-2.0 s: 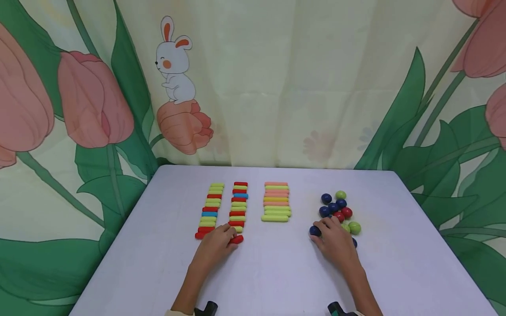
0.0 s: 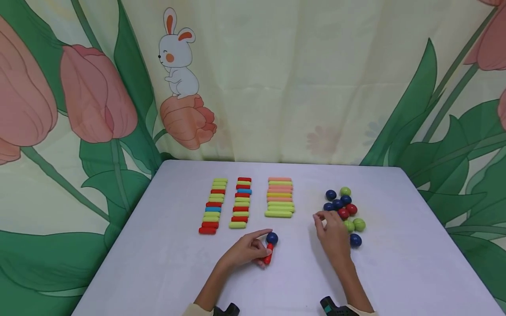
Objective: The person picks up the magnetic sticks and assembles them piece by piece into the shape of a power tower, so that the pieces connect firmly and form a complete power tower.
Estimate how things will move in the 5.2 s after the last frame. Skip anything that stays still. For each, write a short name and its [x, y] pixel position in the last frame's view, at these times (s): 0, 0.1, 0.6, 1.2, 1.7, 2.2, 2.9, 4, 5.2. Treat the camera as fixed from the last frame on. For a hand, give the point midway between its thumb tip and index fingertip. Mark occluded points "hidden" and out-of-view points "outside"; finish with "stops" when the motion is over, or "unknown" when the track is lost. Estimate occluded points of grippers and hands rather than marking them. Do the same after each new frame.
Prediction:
short red magnetic stick: [268, 254] [269, 254] [272, 259] [273, 261] [274, 242] [276, 240] [279, 242] [282, 234] [281, 232]
dark blue magnetic ball: [272, 238] [270, 238] [266, 240] [265, 244] [257, 238] [260, 239] [265, 247] [269, 228] [267, 231]
green magnetic ball: [332, 231] [332, 232] [328, 233] [302, 236] [293, 237] [291, 236] [293, 236] [297, 240] [296, 233]
short lime magnetic stick: [237, 225] [237, 225] [237, 225] [237, 225] [237, 225] [237, 225] [238, 224] [262, 235] [268, 247]
left hand: [275, 243] [275, 243] [272, 245] [274, 248] [269, 239] [269, 241] [240, 226] [263, 240] [262, 242]
right hand: [318, 218] [327, 219] [327, 234] [302, 238] [294, 239] [292, 237] [292, 238] [292, 242] [293, 234]

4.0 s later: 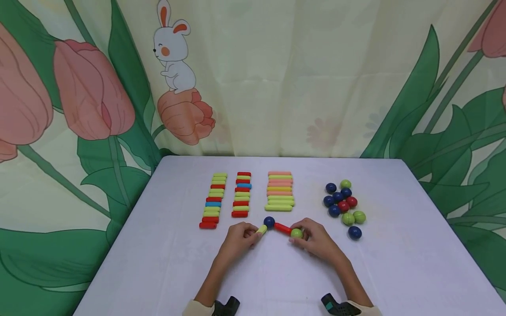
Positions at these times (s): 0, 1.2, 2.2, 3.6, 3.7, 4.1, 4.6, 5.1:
short red magnetic stick: [282, 228] [281, 227] [280, 228] [277, 228] [277, 228] [276, 231] [273, 229] [270, 235]
dark blue magnetic ball: [269, 223] [267, 226] [267, 222] [263, 223] [263, 224] [262, 232] [263, 239] [269, 252]
green magnetic ball: [296, 234] [296, 228] [294, 234] [292, 230] [291, 231] [290, 227] [282, 218] [271, 223]
short lime magnetic stick: [262, 230] [268, 242] [264, 237] [261, 244] [261, 245] [266, 250] [276, 251] [285, 256]
short red magnetic stick: [240, 214] [240, 214] [242, 218] [282, 244] [283, 244] [287, 243] [287, 233] [283, 233]
dark blue magnetic ball: [334, 211] [334, 211] [334, 211] [334, 211] [334, 211] [334, 211] [336, 210] [309, 221]
left hand: [263, 235] [262, 237] [243, 226] [275, 238] [270, 232] [269, 235] [274, 244] [279, 256]
right hand: [292, 236] [293, 229] [295, 236] [294, 232] [294, 232] [295, 228] [329, 213] [307, 220]

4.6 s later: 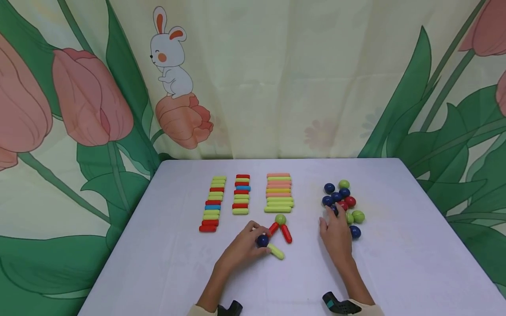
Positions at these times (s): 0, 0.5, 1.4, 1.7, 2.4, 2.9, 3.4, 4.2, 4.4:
short red magnetic stick: [272, 230] [270, 236] [265, 259] [264, 258] [265, 256] [262, 256] [264, 255] [271, 245] [272, 246]
dark blue magnetic ball: [263, 241] [269, 253] [270, 272] [268, 272] [273, 271] [273, 269] [277, 265] [286, 245] [287, 245]
green magnetic ball: [281, 219] [271, 224] [263, 236] [260, 240] [258, 239] [253, 241] [253, 240] [256, 245] [257, 246]
short lime magnetic stick: [276, 252] [285, 256] [284, 263] [283, 265] [286, 261] [283, 258] [283, 253] [282, 229] [281, 230]
short red magnetic stick: [286, 233] [282, 234] [272, 243] [273, 239] [272, 237] [267, 236] [266, 236] [264, 229] [265, 230]
dark blue magnetic ball: [334, 210] [308, 221] [292, 233] [288, 233] [286, 233] [279, 231] [277, 229] [271, 218] [271, 217]
left hand: [273, 245] [279, 257] [276, 245] [277, 243] [274, 237] [268, 240] [268, 239] [266, 233] [268, 233]
right hand: [328, 213] [307, 221] [291, 235] [289, 234] [288, 232] [292, 253] [283, 255] [285, 230] [284, 230]

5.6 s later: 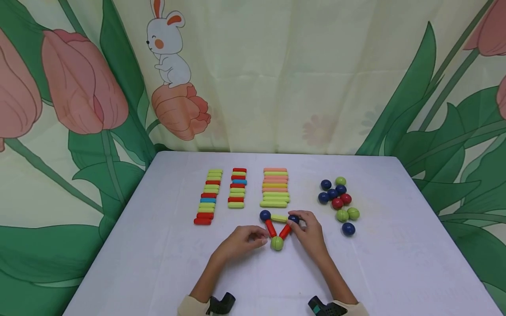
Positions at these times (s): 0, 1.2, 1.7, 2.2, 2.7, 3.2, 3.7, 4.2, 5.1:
short red magnetic stick: [285, 231] [285, 231] [285, 231] [291, 229] [284, 223] [281, 231] [283, 226] [277, 220] [272, 225]
dark blue magnetic ball: [293, 220] [293, 220] [293, 220] [292, 215] [273, 215] [268, 231] [269, 228] [265, 222] [264, 238]
green magnetic ball: [277, 243] [278, 244] [278, 244] [290, 245] [297, 232] [298, 229] [298, 222] [291, 217] [281, 215]
short lime magnetic stick: [279, 218] [278, 219] [278, 219] [279, 221] [271, 225] [277, 244] [280, 240] [273, 233] [278, 240]
short red magnetic stick: [270, 228] [271, 230] [271, 230] [278, 235] [283, 239] [293, 243] [295, 235] [288, 228] [287, 228]
dark blue magnetic ball: [265, 215] [264, 218] [264, 218] [265, 224] [269, 245] [287, 260] [292, 253] [284, 246] [294, 244]
short lime magnetic stick: [236, 205] [256, 206] [263, 210] [266, 217] [269, 237] [288, 255] [294, 247] [284, 240] [294, 242]
short red magnetic stick: [236, 199] [236, 199] [236, 199] [236, 199] [236, 199] [237, 201] [238, 211] [262, 210] [262, 228]
left hand: [269, 239] [259, 210] [268, 215] [270, 226] [255, 217] [240, 205] [244, 214] [267, 211] [268, 236]

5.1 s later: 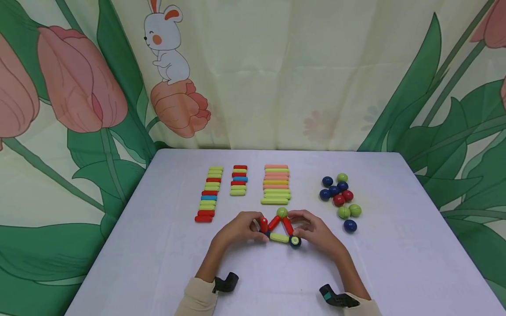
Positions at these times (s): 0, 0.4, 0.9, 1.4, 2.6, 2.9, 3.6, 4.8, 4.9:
dark blue magnetic ball: [265, 236] [268, 244] [270, 249] [271, 249] [272, 246] [275, 246] stops
green magnetic ball: [282, 212] [283, 218] [270, 218] [267, 218] [262, 216] stops
short red magnetic stick: [288, 226] [291, 231] [283, 225] [282, 224] [276, 219] stops
dark blue magnetic ball: [295, 241] [301, 246] [297, 232] [294, 228] [290, 220] [289, 219] stops
short lime magnetic stick: [295, 240] [303, 246] [300, 231] [298, 223] [291, 215] [289, 212] stops
short red magnetic stick: [263, 226] [268, 235] [267, 240] [269, 241] [269, 238] [273, 238] stops
short lime magnetic stick: [237, 192] [237, 192] [237, 192] [239, 193] [263, 206] [263, 210] stops
left hand: [269, 234] [270, 245] [270, 243] [244, 198] [266, 208] [266, 212] [265, 220] stops
right hand: [293, 221] [300, 239] [295, 234] [295, 232] [291, 223] [290, 220] [287, 215] [290, 203] [290, 202]

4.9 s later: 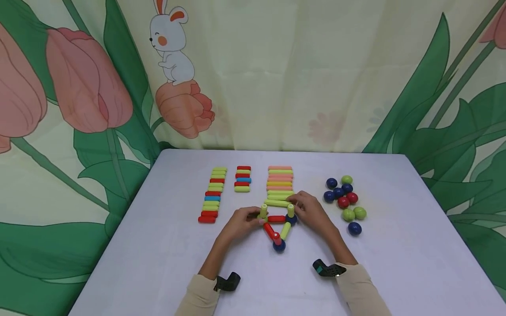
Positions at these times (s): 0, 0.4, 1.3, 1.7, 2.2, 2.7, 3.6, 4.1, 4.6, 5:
short red magnetic stick: [269, 229] [269, 229] [269, 229] [269, 229] [269, 229] [269, 229] [274, 236] stops
dark blue magnetic ball: [279, 246] [279, 246] [279, 246] [279, 246] [279, 246] [279, 246] [288, 247] stops
short red magnetic stick: [277, 239] [277, 239] [277, 239] [277, 239] [277, 239] [277, 239] [286, 241] stops
short lime magnetic stick: [263, 212] [263, 212] [263, 212] [263, 212] [263, 212] [263, 212] [263, 218] [264, 221] stops
dark blue magnetic ball: [329, 197] [319, 197] [295, 199] [292, 201] [292, 199] [292, 200] [289, 199] stops
red magnetic ball: [343, 202] [343, 202] [343, 202] [343, 202] [343, 202] [343, 202] [342, 201] [322, 189] [276, 212] [268, 215]
left hand: [269, 218] [268, 218] [269, 218] [269, 218] [269, 218] [268, 218] [269, 227] stops
right hand: [293, 204] [319, 193] [296, 199] [293, 201] [292, 201] [303, 197] [343, 203] [322, 189] [277, 215] [270, 218]

